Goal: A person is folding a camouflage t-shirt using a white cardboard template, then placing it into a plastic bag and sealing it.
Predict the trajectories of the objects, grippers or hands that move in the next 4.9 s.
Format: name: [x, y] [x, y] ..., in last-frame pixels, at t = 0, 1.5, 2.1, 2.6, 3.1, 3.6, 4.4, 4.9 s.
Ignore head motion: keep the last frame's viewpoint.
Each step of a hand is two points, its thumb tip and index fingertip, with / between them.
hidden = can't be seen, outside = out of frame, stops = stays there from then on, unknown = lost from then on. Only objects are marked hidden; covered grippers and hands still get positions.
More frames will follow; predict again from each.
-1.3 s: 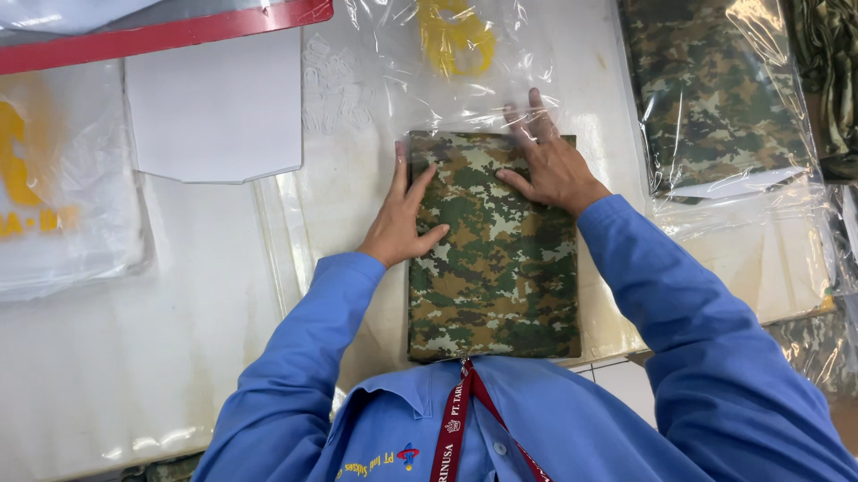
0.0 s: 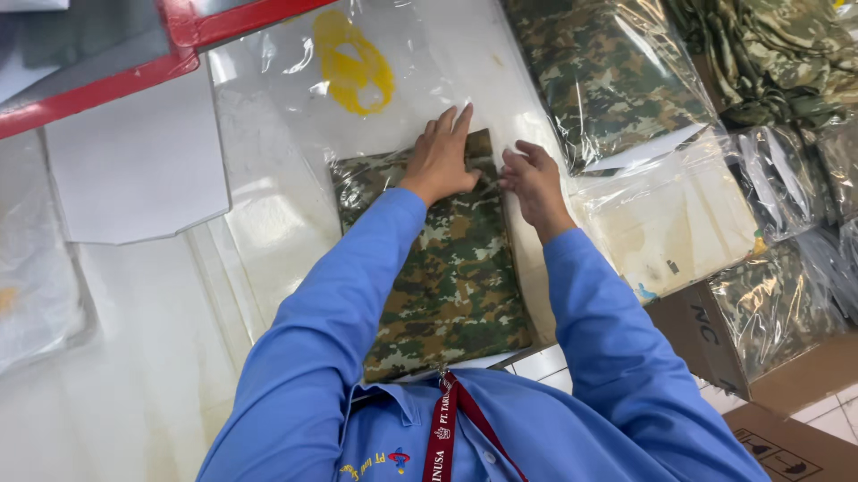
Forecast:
folded camouflage t-shirt with cardboard insert: [432, 254] [432, 257] [432, 257] [432, 257] [427, 260] [525, 151] [583, 135] [546, 186]
clear plastic bag with yellow logo: [365, 78] [383, 128] [401, 263] [410, 322] [418, 332] [550, 259] [602, 185] [549, 239]
left hand: [478, 181]/[471, 113] [329, 209]/[328, 207] [359, 383]/[355, 390] [361, 452]/[365, 453] [389, 427]/[377, 361] [475, 300]/[454, 232] [519, 346]/[530, 293] [379, 404]/[339, 382]
right hand: [505, 159]/[519, 151] [498, 192]/[499, 190] [534, 365]/[531, 361] [520, 445]/[526, 434] [504, 373]/[506, 352] [632, 255]/[639, 235] [627, 206]/[630, 198] unknown

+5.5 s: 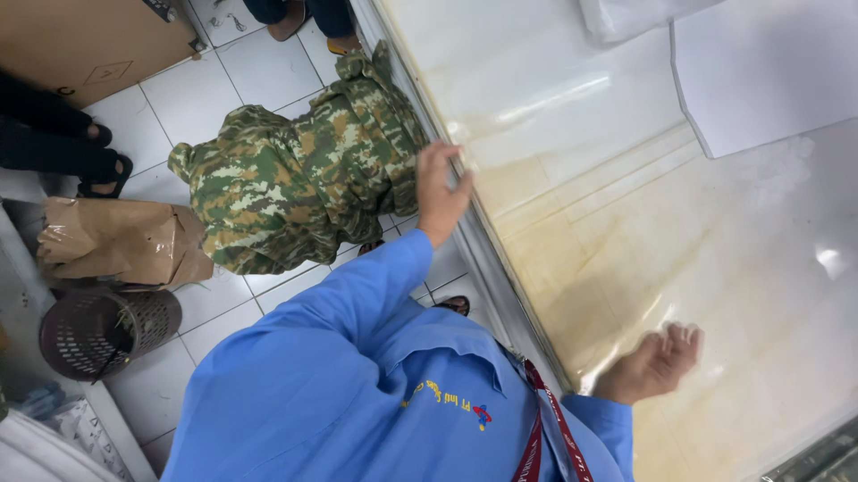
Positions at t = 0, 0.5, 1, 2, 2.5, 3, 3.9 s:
camouflage t-shirt: [306, 167] [482, 148] [425, 128] outside [147, 45] [491, 96] [590, 258]
left hand: [472, 184]/[464, 161] [526, 162]/[517, 135] [486, 144]/[490, 121] [282, 19]/outside unknown
right hand: [662, 349]/[700, 346] [580, 296]/[581, 282] [522, 200]/[510, 196] [356, 115]/[374, 87] [366, 218]/[362, 199] [627, 403]/[632, 385] [818, 400]/[819, 385]

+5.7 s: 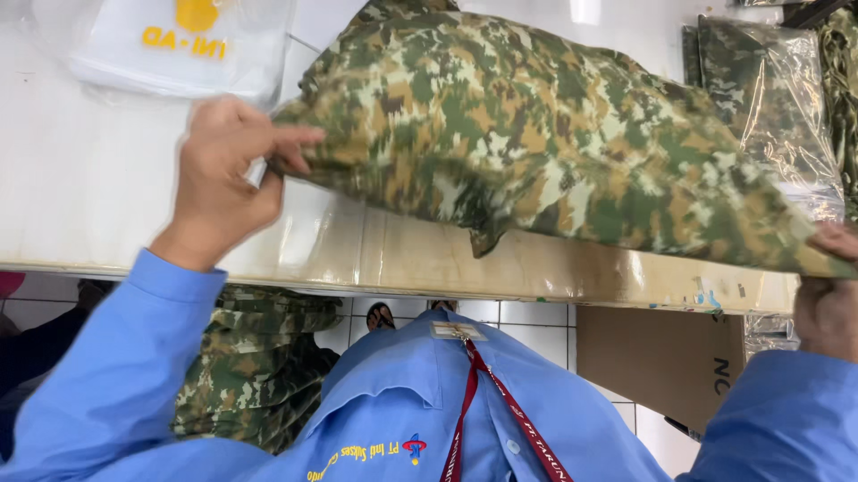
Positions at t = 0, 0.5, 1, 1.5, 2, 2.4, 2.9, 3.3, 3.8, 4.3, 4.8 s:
camouflage t-shirt: [523, 134] [504, 167] [491, 168] [491, 168] [492, 168] [486, 146] [486, 146] [486, 146] [486, 146] [457, 133] [473, 141]
left hand: [282, 161]/[318, 143] [326, 224]/[310, 201] [304, 204]/[300, 172] [381, 186]/[340, 142] [393, 141]/[355, 108] [391, 137]/[355, 101] [393, 124]/[352, 96] [389, 129]/[348, 100] [373, 79]/[351, 66] [419, 88]/[415, 67] [410, 97]/[407, 79]
right hand: [825, 258]/[827, 252] [607, 234]/[608, 223] [504, 216]/[517, 184] [503, 225]/[520, 188] [621, 155]/[652, 146] [500, 55]/[506, 47] [530, 8]/[530, 6] [638, 115]/[641, 131] [623, 178]/[626, 170] [396, 8]/outside [419, 78]/[414, 79]

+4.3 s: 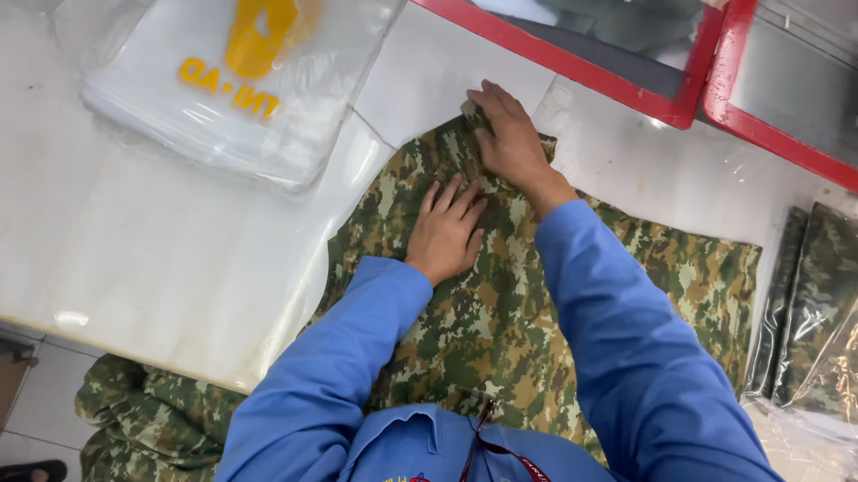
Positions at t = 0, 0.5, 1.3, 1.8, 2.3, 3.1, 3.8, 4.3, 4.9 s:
camouflage t-shirt: [509, 295] [525, 311] [532, 310] [535, 320] [533, 443] stops
white cardboard template: [436, 74] [436, 74] [449, 104] [459, 102] [463, 221] [485, 345] [439, 323] stops
left hand: [482, 236]/[485, 207] [469, 241]/[471, 218] [475, 240]/[475, 227] [480, 216]/[472, 216] [425, 304]/[463, 241] [312, 411]/[309, 377] [283, 411]/[274, 384] [284, 411]/[273, 385] [384, 361]/[378, 333]
right hand: [483, 136]/[474, 99] [485, 224]/[478, 220] [471, 204]/[465, 126] [490, 146]/[494, 152] [514, 353]/[507, 328] [563, 410]/[573, 400] [521, 381]/[534, 382] [519, 386]/[532, 385] [520, 379]/[534, 378]

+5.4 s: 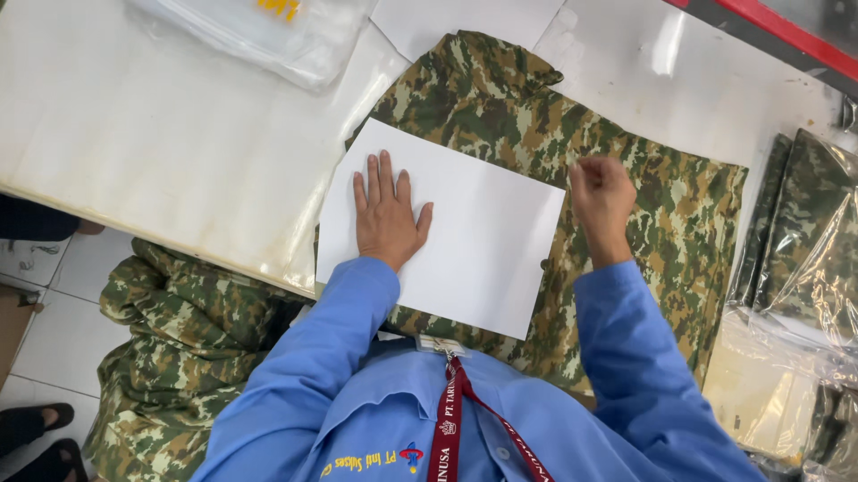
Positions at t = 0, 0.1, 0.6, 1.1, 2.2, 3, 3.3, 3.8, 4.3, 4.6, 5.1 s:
camouflage t-shirt: [563, 248] [559, 242] [560, 239] [577, 246] [591, 275] [572, 269] [556, 290] [536, 291] [528, 307] [538, 284] [549, 277]
white cardboard template: [440, 228] [439, 228] [439, 225] [345, 170] stops
left hand: [430, 213]/[404, 182] [430, 209]/[404, 175] [432, 207]/[406, 175] [414, 212]/[431, 204] [398, 238]/[432, 218] [397, 221]/[419, 212] [379, 219]/[386, 213] [315, 313]/[252, 301] [352, 390]/[360, 378] [384, 262]/[412, 247] [390, 253]/[395, 230]
right hand: [573, 173]/[582, 172] [545, 106]/[554, 95] [509, 108]/[510, 112] [460, 272]/[465, 259] [731, 298]/[735, 281] [469, 265]/[469, 221] [478, 291]/[478, 288] [683, 423]/[711, 444] [705, 457]/[706, 450] [755, 366]/[752, 354] [596, 206]/[587, 201]

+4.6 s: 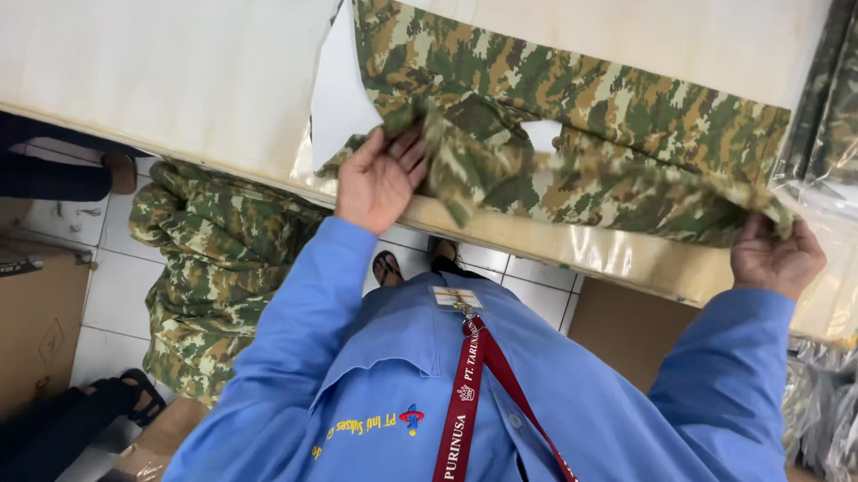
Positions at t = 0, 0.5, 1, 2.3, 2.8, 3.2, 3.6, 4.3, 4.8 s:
camouflage t-shirt: [550, 147] [553, 129] [536, 110] [557, 112] [567, 98] [550, 104] [536, 108] [488, 137] [479, 133]
left hand: [383, 138]/[412, 124] [389, 129]/[391, 101] [392, 100]/[378, 52] [367, 109]/[378, 99] [372, 102]/[370, 94] [367, 103]/[335, 58] [369, 104]/[323, 53] [365, 107]/[314, 54] [362, 108]/[313, 48]
right hand: [802, 231]/[799, 218] [613, 52]/[601, 46] [476, 42]/[485, 35] [393, 92]/[390, 92] [398, 75]/[396, 77] outside outside [361, 76]/[358, 76] [357, 71]/[362, 74]

